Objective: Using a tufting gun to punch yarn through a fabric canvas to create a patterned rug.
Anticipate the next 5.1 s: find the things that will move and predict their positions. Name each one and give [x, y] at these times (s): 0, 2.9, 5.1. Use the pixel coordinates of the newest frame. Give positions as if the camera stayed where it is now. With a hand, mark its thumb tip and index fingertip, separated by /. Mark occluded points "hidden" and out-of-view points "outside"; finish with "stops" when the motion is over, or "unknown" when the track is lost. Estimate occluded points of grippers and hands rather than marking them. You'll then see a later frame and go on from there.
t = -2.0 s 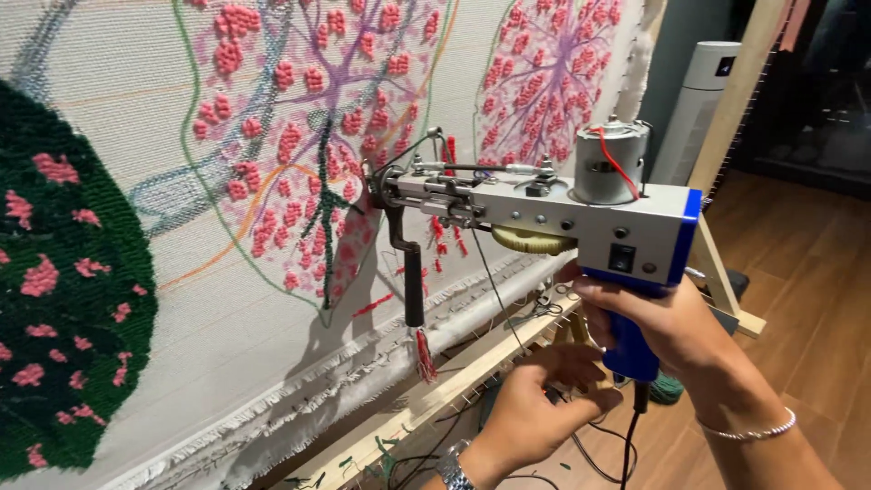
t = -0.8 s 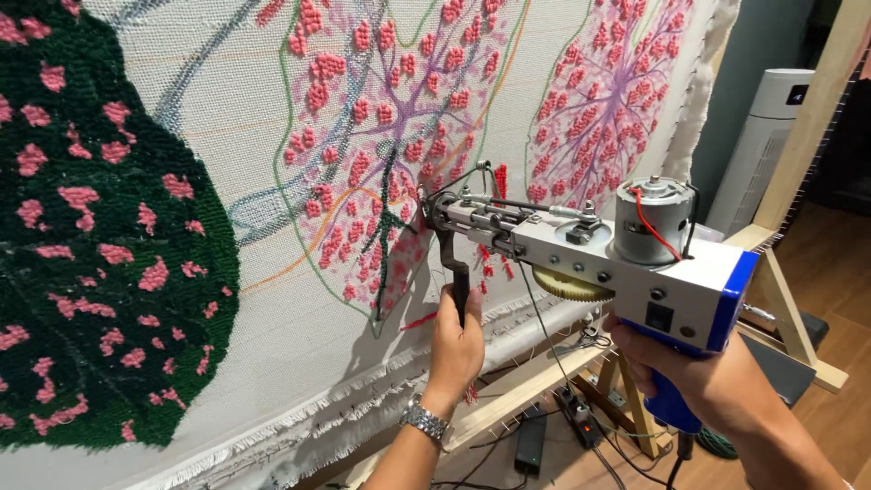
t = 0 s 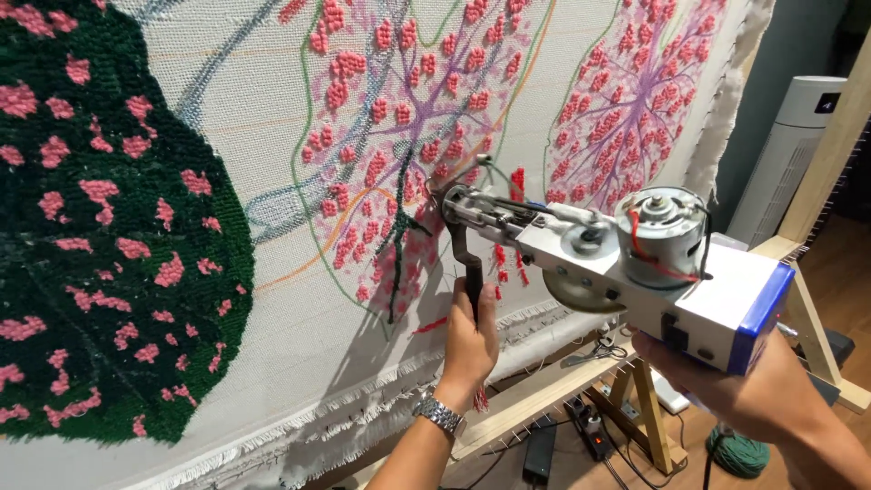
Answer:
silver and blue tufting gun: [619, 269] [720, 256] [600, 248]
green yarn strand: [506, 180] hidden outside
left hand: [488, 288]/[486, 291] [538, 304]/[533, 303] [474, 307]/[491, 307]

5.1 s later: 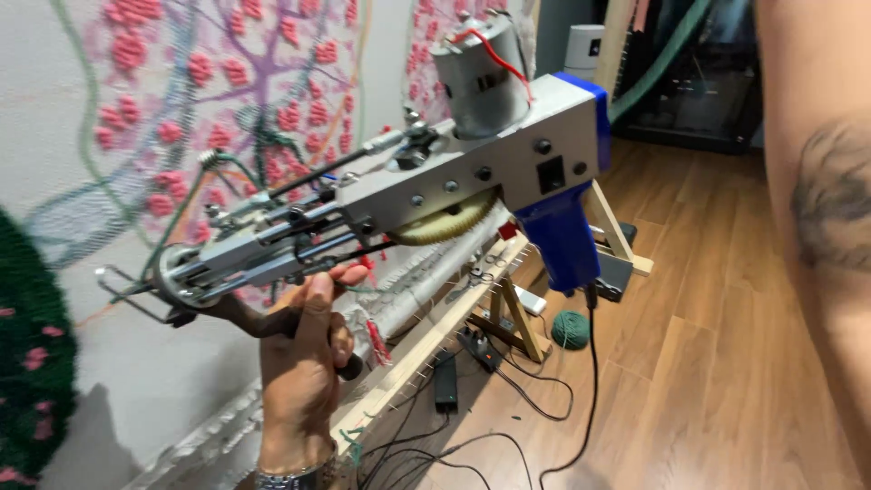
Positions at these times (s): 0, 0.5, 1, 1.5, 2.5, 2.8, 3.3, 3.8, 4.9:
silver and blue tufting gun: [435, 184] [463, 201] [400, 261] [400, 274] [406, 263] [401, 260] [416, 272] [425, 284] [439, 284]
green yarn strand: [660, 65] [212, 222] [283, 403] [280, 403] [294, 395] [288, 396] [302, 400] [304, 401] [315, 399]
left hand: [321, 279]/[342, 274] [320, 292]/[340, 304] [258, 337]/[278, 334] [250, 349]/[246, 357] [261, 332]/[269, 345] [258, 332]/[271, 344] [265, 339]/[261, 340] [273, 339]/[268, 342] [291, 326]/[303, 330]
right hand: [651, 7]/[652, 19] [560, 175]/[546, 162] [323, 150]/[317, 140] [285, 134]/[273, 122] [270, 138]/[275, 122] [314, 115]/[307, 107] [267, 122]/[273, 118] [332, 146]/[324, 142] [314, 173]/[316, 165]

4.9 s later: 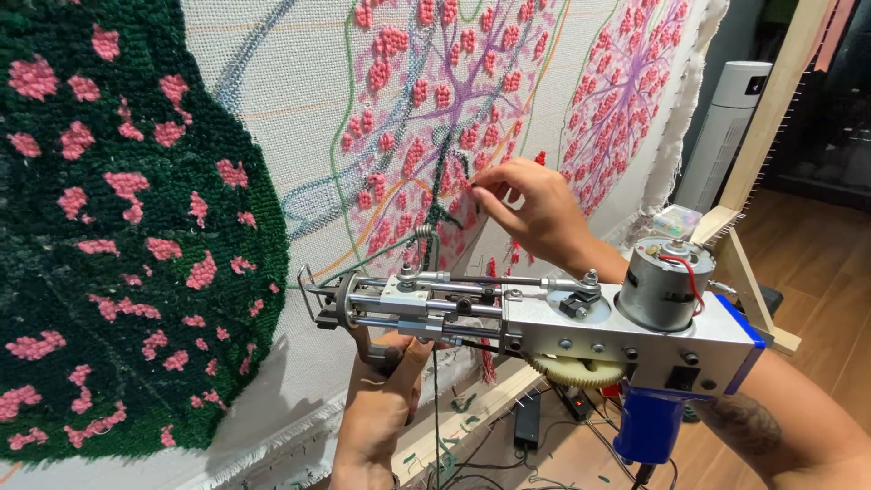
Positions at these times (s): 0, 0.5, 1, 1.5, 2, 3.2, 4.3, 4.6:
right hand: [477, 195]/[479, 187] [493, 195]/[497, 188] [489, 186]/[489, 179] [495, 179]/[501, 175] [494, 182]/[498, 179] [478, 181]/[487, 176] [478, 189]/[483, 185] [481, 198]/[490, 194]

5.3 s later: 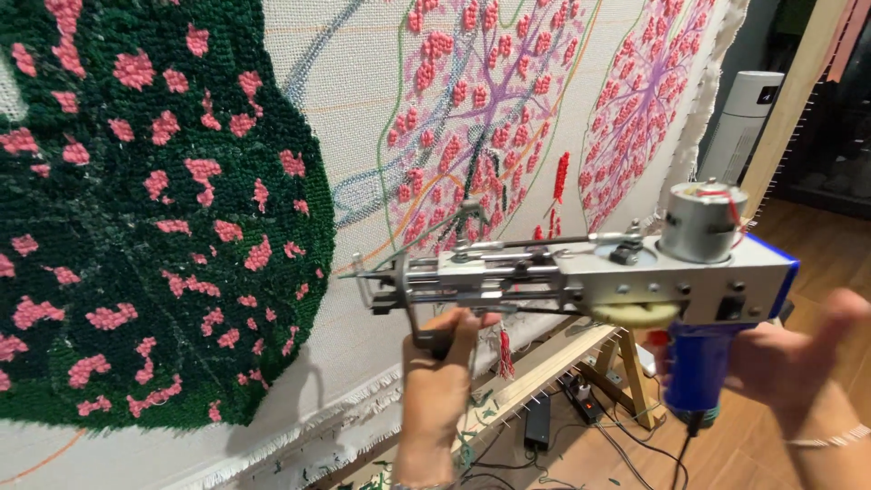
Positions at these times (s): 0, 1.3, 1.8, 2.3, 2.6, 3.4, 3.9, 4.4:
silver and blue tufting gun: [626, 279] [699, 283] [707, 283] [729, 258] [726, 258] [675, 259] [667, 248] [662, 245]
green yarn strand: [415, 241] [572, 372] [571, 385] [571, 331] [584, 324] [579, 324] [558, 331] [548, 157]
left hand: [474, 312]/[489, 314] [587, 322]/[580, 324] [585, 315]/[577, 316] [573, 306]/[560, 286] [570, 305]/[556, 284] [535, 288]/[530, 262] [533, 278]/[528, 254] [533, 271]/[528, 245]
right hand: [767, 304]/[673, 312] [746, 331]/[697, 329] [759, 329]/[706, 334] [766, 323]/[727, 320] [761, 323]/[736, 319] [716, 318]/[708, 302] [707, 311]/[710, 299] [699, 307]/[705, 295]

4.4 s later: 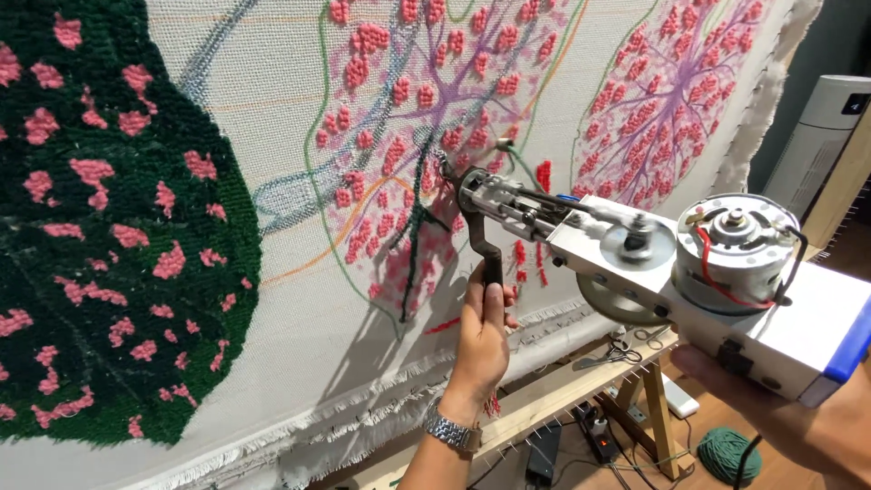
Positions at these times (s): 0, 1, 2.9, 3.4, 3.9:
silver and blue tufting gun: [642, 272] [651, 262] [633, 252] [666, 237] [759, 291]
green yarn strand: [524, 167] [520, 345] hidden hidden [571, 331]
left hand: [497, 288]/[499, 261] [489, 284]/[496, 261] [486, 268]/[499, 247] [491, 273]/[496, 246] [556, 311]/[566, 285]
right hand: [679, 350]/[692, 336] [694, 355]/[706, 348] unknown

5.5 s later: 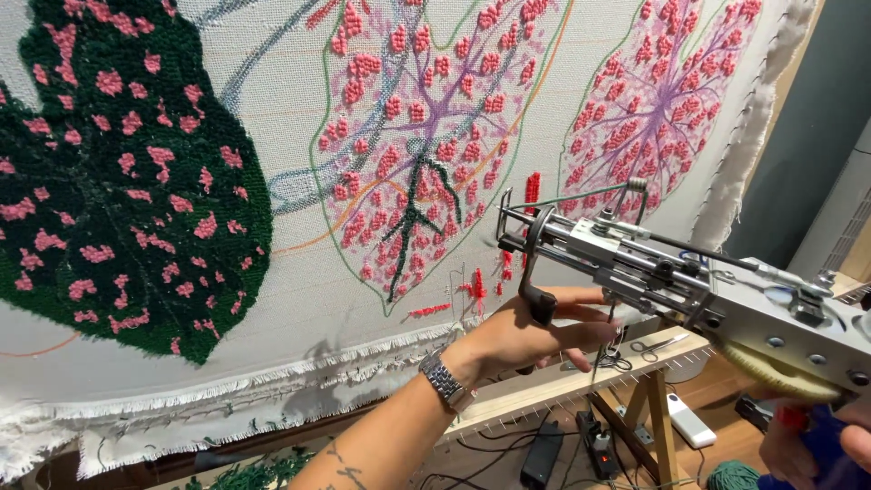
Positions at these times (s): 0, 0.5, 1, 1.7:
silver and blue tufting gun: hidden [730, 312] [667, 274] [677, 258]
green yarn strand: [599, 354] [569, 355] [525, 335] [524, 326]
left hand: [602, 333]/[613, 301] [572, 314]/[588, 308] [540, 273]/[544, 279] [540, 258]/[544, 266]

